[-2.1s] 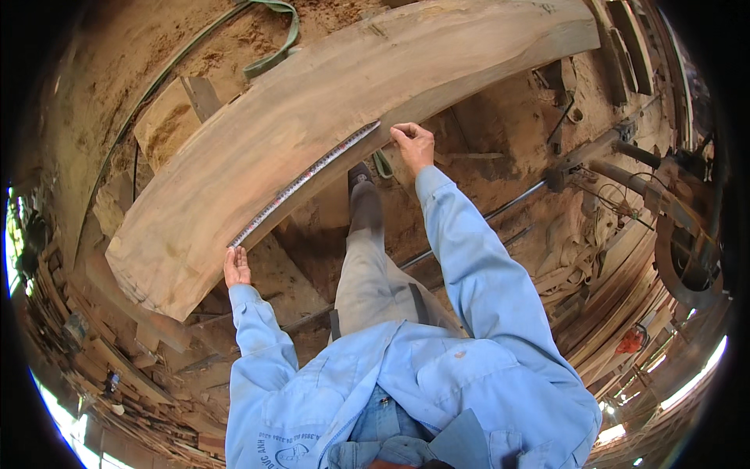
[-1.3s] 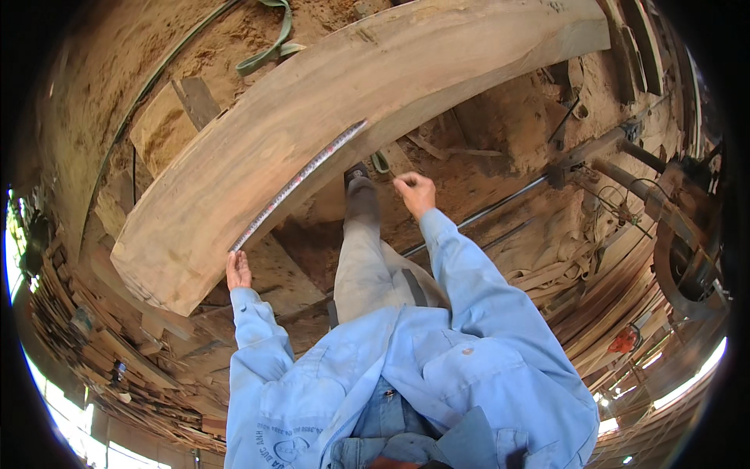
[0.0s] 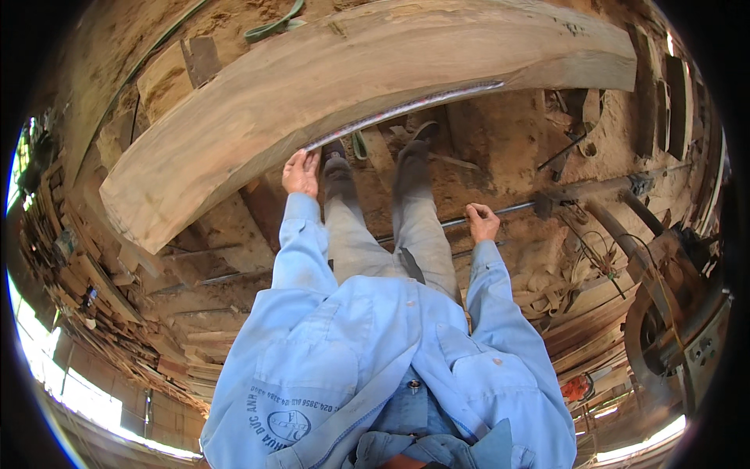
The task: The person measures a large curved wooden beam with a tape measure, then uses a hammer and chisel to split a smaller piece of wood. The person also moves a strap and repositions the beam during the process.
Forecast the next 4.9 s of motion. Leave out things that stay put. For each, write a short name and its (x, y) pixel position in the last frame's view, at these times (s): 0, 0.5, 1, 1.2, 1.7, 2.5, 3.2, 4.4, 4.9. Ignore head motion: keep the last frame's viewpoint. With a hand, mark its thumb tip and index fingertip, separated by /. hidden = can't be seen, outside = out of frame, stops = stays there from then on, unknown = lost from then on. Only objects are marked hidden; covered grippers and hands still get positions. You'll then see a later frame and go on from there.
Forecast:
steel measuring tape strip: (401, 109) (335, 127) (329, 127) (330, 128) (328, 134) (326, 135) (324, 135) (504, 107) (474, 63)
left hand: (302, 153)/(299, 153) (244, 178)/(243, 177) (242, 178)/(240, 177) (241, 179)/(239, 178) (241, 183)/(239, 182) (239, 184)/(238, 183) (238, 185)/(237, 182) (399, 110)/(393, 108) (391, 96)/(386, 95)
right hand: (471, 206)/(471, 206) (466, 209)/(466, 209) (465, 198)/(467, 198) (460, 191)/(462, 191) (456, 190)/(457, 190) (424, 101)/(424, 102) (419, 100)/(420, 100) (459, 203)/(460, 203) (478, 202)/(478, 203)

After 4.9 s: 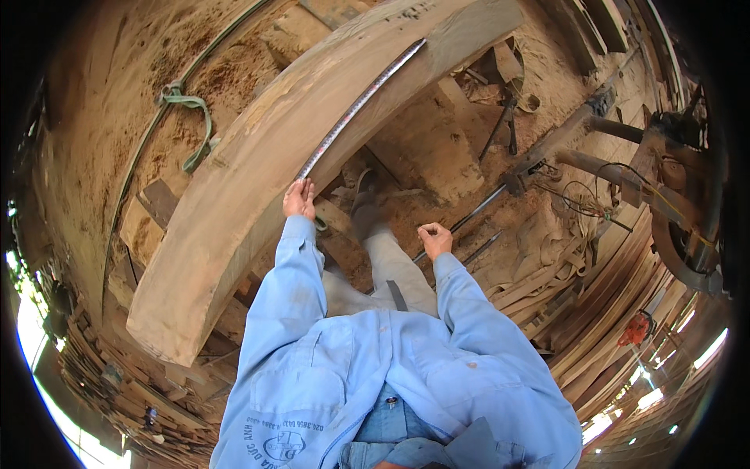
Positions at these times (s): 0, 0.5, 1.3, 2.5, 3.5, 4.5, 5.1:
steel measuring tape strip: (354, 108) (356, 103) (347, 109) (354, 107) (481, 37) (508, 164) (313, 237)
left hand: (299, 181)/(297, 181) (295, 184)/(292, 183) (286, 182)/(281, 183) (274, 180)/(271, 181) (425, 57)/(419, 56) (441, 164)/(442, 165) (303, 333)/(305, 324)
right hand: (421, 230)/(422, 231) (420, 220)/(422, 221) (428, 211)/(429, 211) (412, 207)/(413, 208) (427, 247)/(426, 249) (435, 248)/(434, 248) (386, 195)/(388, 193)

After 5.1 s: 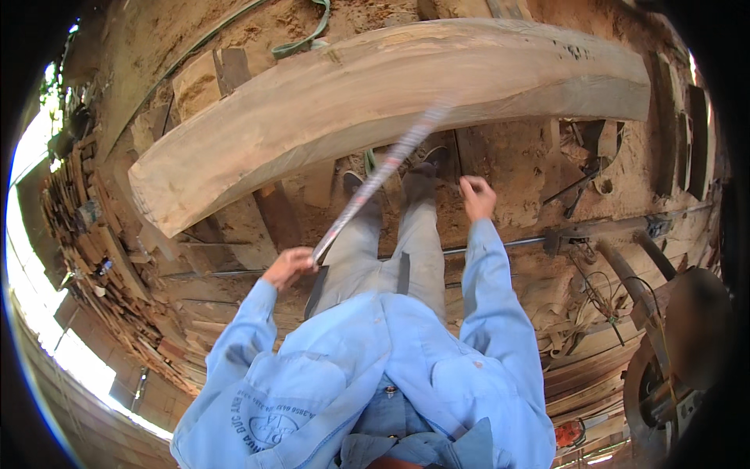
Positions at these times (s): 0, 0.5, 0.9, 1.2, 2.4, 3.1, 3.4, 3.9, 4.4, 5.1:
steel measuring tape strip: (377, 178) (270, 217) (275, 217) (277, 214) (299, 216) (299, 219) (301, 220) (299, 219) (300, 251) (334, 325)
left hand: (315, 262)/(319, 255) (309, 306)/(309, 302) (313, 308)/(313, 303) (313, 305)/(313, 303) (316, 303)/(317, 299) (335, 307)/(336, 302) (339, 308)/(340, 303) (326, 296)/(329, 293) (317, 289)/(320, 288) (343, 331)/(342, 330)
right hand: (463, 181)/(465, 181) (412, 104)/(415, 102) (414, 102)/(417, 100) (418, 124)/(421, 123) (418, 112)/(419, 112) (395, 43)/(398, 41) (393, 38)/(396, 37) (421, 127)/(424, 124) (441, 234)/(443, 233) (430, 283)/(432, 282)

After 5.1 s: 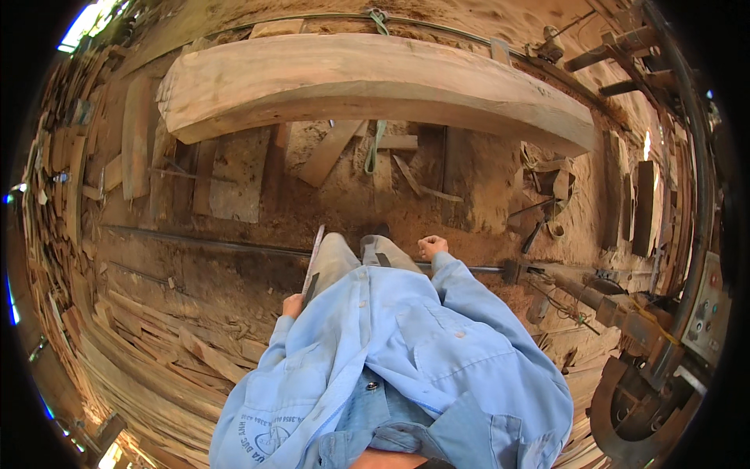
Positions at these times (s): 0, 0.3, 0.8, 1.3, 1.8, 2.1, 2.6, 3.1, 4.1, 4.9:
steel measuring tape strip: (313, 260) (290, 250) (276, 265) (219, 286) (180, 256) (172, 226) (141, 189) (146, 153) (146, 153) hidden
left hand: (304, 298)/(302, 300) (287, 294)/(290, 292) (267, 333)/(270, 329) (229, 308)/(231, 304) (179, 282)/(182, 278) (165, 266)/(170, 262) (131, 233)/(132, 233) (164, 250)/(169, 241) (203, 264)/(205, 262) (199, 235)/(199, 238)
right hand: (420, 242)/(421, 242) (416, 242)/(417, 241) (336, 258)/(338, 257) (302, 246)/(302, 243) (231, 229)/(237, 229) (239, 254)/(242, 251) (250, 298)/(253, 295) (190, 271)/(196, 271) (210, 270)/(211, 272) (209, 274)/(213, 273)

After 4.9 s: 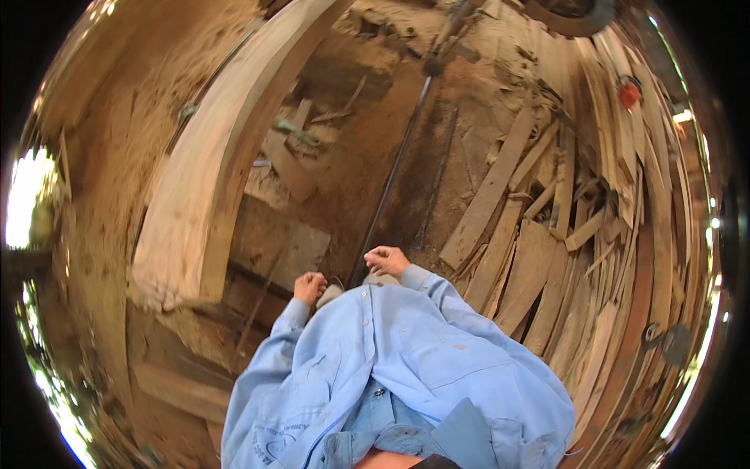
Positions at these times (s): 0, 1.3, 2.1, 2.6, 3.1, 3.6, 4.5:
left hand: (322, 274)/(324, 278) (405, 101)/(404, 109) (385, 59)/(385, 63) (435, 77)/(431, 84) (456, 75)/(455, 81) (459, 108)/(460, 112) (453, 116)/(454, 116)
right hand: (368, 256)/(368, 258) (468, 88)/(468, 90) (513, 1)/(513, 4) outside (491, 33)/(491, 35) (462, 43)/(461, 44) (444, 40)/(441, 40)

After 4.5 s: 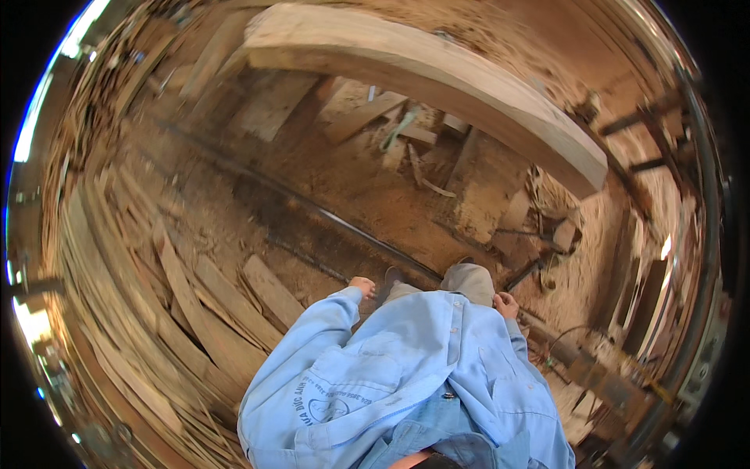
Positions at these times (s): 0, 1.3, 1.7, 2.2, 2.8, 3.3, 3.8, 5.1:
hooked iron bar: (516, 232) (516, 232) (527, 240) (522, 241) (512, 227) (527, 231) (529, 194) (525, 185)
dark-handled hammer: (526, 271) (526, 271) (519, 278) (520, 272) (521, 273) (498, 234) (495, 234) (510, 223)
left hand: (372, 283)/(375, 285) (510, 234)/(514, 231) (519, 244)/(523, 243) (516, 243)/(517, 242) (510, 231)/(509, 230) (527, 243)/(524, 238) (532, 206)/(530, 195) (530, 201)/(527, 189)
right hand: (496, 295)/(500, 292) (514, 281)/(515, 288) (502, 289)/(506, 295) (504, 278)/(502, 280) (492, 279)/(486, 281) (479, 233)/(470, 237) (481, 231)/(475, 231) (506, 217)/(501, 219)

